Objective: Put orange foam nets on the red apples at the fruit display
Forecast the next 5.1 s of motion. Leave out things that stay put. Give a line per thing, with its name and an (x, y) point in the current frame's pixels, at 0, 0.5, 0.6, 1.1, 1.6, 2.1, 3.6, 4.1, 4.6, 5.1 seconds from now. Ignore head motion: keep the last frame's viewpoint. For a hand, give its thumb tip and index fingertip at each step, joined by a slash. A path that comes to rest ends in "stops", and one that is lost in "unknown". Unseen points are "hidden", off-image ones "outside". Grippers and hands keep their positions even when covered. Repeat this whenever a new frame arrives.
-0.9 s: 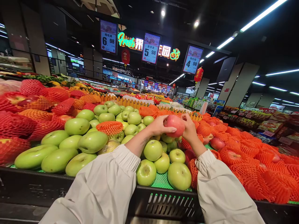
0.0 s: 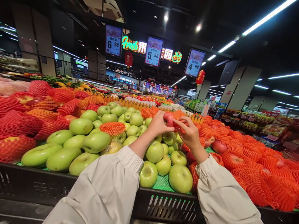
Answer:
red apple: (169, 120) (167, 116) (166, 115) (169, 117) (175, 121) (171, 120) (177, 122) stops
orange foam net: (178, 116) (177, 110) (176, 110) (177, 117) (181, 120) (182, 118) (182, 119) (178, 119) (181, 122) (181, 122)
left hand: (174, 129)/(168, 118) (177, 121)/(165, 111) (175, 119)/(164, 110) (174, 125)/(168, 110) (174, 132)/(177, 113) (176, 130)/(175, 110) (169, 120)/(173, 116) (165, 113)/(168, 112) (174, 135)/(178, 115) (176, 134)/(180, 114)
right hand: (178, 126)/(173, 122) (178, 125)/(179, 128) (173, 128)/(175, 132) (178, 126)/(180, 134) (185, 120)/(183, 123) (174, 127)/(189, 112) (173, 127)/(188, 118) (172, 129)/(186, 120) (171, 130)/(185, 121) (197, 116)/(191, 116)

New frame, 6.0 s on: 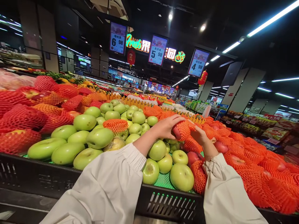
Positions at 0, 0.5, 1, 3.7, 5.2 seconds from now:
red apple: (180, 131) (178, 120) (180, 123) (177, 126) (177, 120)
orange foam net: (184, 129) (181, 119) (184, 122) (178, 125) (178, 118)
left hand: (176, 138)/(187, 121) (177, 130)/(178, 111) (179, 134)/(183, 114) (171, 121)/(170, 118) (172, 125)/(174, 117)
right hand: (189, 126)/(184, 124) (188, 120)/(189, 121) (184, 123)/(177, 120) (202, 139)/(214, 130) (181, 119)/(181, 120)

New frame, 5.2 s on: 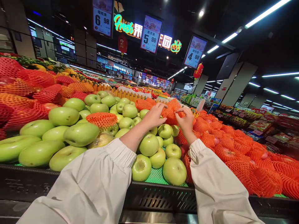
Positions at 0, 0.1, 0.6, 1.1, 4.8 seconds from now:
red apple: (171, 114) (172, 114) (172, 120) (172, 120) hidden
orange foam net: (172, 111) (173, 113) (173, 119) (173, 119) hidden
red apple: (184, 151) (184, 151) (184, 151) (187, 150) (174, 128)
left hand: (166, 119)/(168, 110) (165, 120)/(171, 104) (165, 119)/(163, 118) (165, 120)/(167, 114) unknown
right hand: (175, 112)/(175, 113) (173, 114)/(177, 115) (184, 150)/(191, 147) (186, 155)/(191, 147) (173, 133)/(176, 115)

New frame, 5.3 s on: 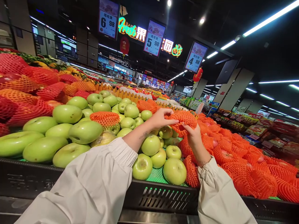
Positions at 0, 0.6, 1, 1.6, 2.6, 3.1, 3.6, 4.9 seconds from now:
red apple: (183, 123) (185, 122) (187, 123) (184, 124) (177, 116) (175, 115) (176, 117) hidden
orange foam net: (183, 120) (185, 119) (187, 120) (183, 122) (177, 117) (175, 116) (176, 117) hidden
left hand: (181, 122)/(173, 120) (177, 123)/(173, 113) (179, 120)/(175, 116) (174, 117)/(170, 112) (173, 128)/(177, 107) (170, 126)/(174, 105) (169, 127)/(175, 106) (177, 123)/(177, 107)
right hand: (182, 124)/(185, 116) (186, 122)/(189, 117) (190, 120)/(190, 117) (183, 123)/(183, 117) (196, 121)/(190, 123) (188, 152)/(183, 140) unknown

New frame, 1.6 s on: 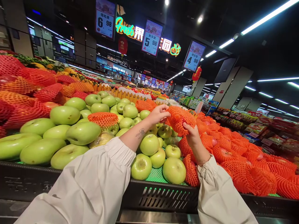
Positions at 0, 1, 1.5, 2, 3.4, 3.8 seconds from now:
red apple: (183, 123) (176, 116) (174, 115) (175, 116) hidden (188, 129)
orange foam net: (182, 121) (176, 116) (174, 115) (175, 116) hidden (188, 128)
left hand: (172, 116)/(168, 111) (172, 127)/(176, 106) (169, 125)/(173, 104) (168, 126)/(173, 105) (176, 122)/(176, 106) (176, 119)/(174, 112)
right hand: (182, 122)/(182, 116) (195, 120)/(189, 122) (188, 151)/(182, 139) unknown

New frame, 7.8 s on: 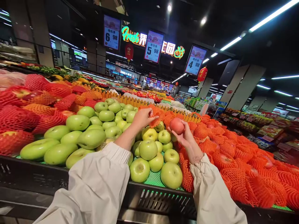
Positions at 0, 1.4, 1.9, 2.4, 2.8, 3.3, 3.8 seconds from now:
red apple: (177, 126) (173, 127) (171, 124) (170, 122) (171, 127) (169, 123) (171, 126)
orange foam net: (153, 116) (174, 110) (171, 117) (170, 116) (171, 121) (174, 119) (178, 122)
left hand: (159, 117)/(150, 117) (169, 134)/(176, 123) (166, 130)/(171, 115) (166, 128)/(169, 113) (167, 133)/(172, 118) (169, 128)/(169, 114) (171, 132)/(173, 117)
right hand: (179, 120)/(177, 121) (176, 125)/(176, 125) (180, 126)/(176, 124) (179, 123)/(180, 127) (181, 120)/(179, 121) (173, 129)/(181, 116) (169, 133)/(177, 118)

